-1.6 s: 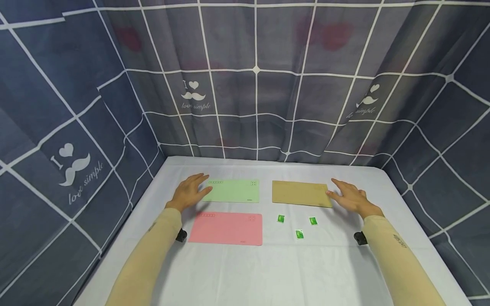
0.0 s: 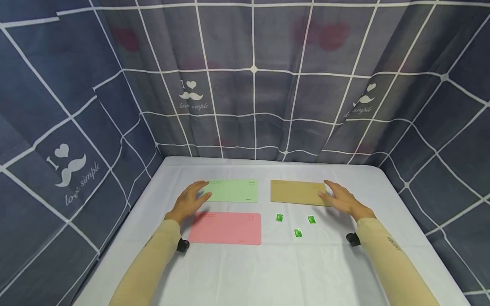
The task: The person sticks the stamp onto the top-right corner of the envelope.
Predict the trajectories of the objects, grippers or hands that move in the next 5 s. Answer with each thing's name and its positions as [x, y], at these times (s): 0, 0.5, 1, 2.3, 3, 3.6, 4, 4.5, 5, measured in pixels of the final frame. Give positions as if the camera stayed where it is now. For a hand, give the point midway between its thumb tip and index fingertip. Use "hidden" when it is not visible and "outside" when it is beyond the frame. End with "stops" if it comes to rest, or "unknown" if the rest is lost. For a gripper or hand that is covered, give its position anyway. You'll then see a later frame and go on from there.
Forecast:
left hand: [207, 189] [207, 191] [209, 193] [217, 204] [218, 209] [219, 213] [219, 215] [220, 218] [220, 220]
right hand: [323, 188] [321, 187] [319, 187] [313, 189] [312, 190] [309, 190] [307, 191] [305, 192] [302, 195]

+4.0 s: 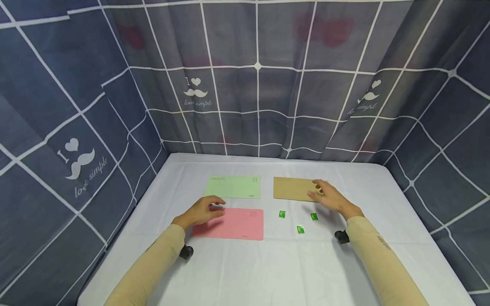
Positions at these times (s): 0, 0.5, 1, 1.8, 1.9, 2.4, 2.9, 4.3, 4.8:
right hand: [310, 188] [308, 189] [304, 192] [301, 194] [301, 194] [300, 195] [297, 197] [292, 204] [291, 205]

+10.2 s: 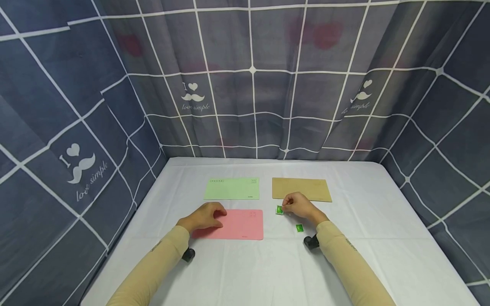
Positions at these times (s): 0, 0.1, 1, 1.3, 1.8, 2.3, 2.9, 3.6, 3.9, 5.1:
green postage stamp: [279, 209] [279, 209] [275, 208] [273, 209] [269, 208] [266, 208] [260, 209] [250, 210] stops
right hand: [282, 210] [282, 210] [277, 209] [275, 209] [271, 209] [268, 209] [263, 210] [252, 211] [250, 212] [248, 214]

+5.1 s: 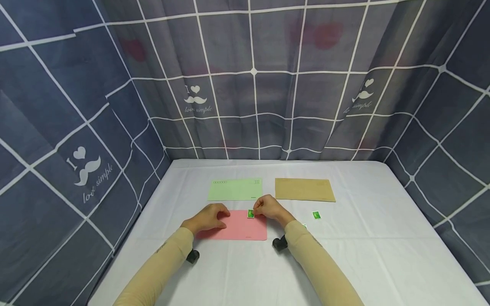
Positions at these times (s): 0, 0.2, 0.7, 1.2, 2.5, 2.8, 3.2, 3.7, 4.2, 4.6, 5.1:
right hand: [252, 214] [251, 214] [251, 216] [251, 217] [251, 216] [251, 215] [252, 212] [249, 222] [248, 231] stops

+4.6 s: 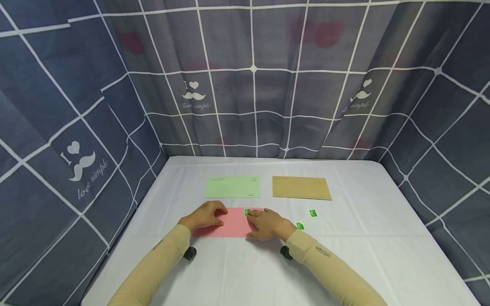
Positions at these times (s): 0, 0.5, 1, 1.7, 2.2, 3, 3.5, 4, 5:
right hand: [245, 229] [243, 228] [256, 223] [268, 214] [272, 213] [280, 213] [281, 215] [286, 218] [292, 219]

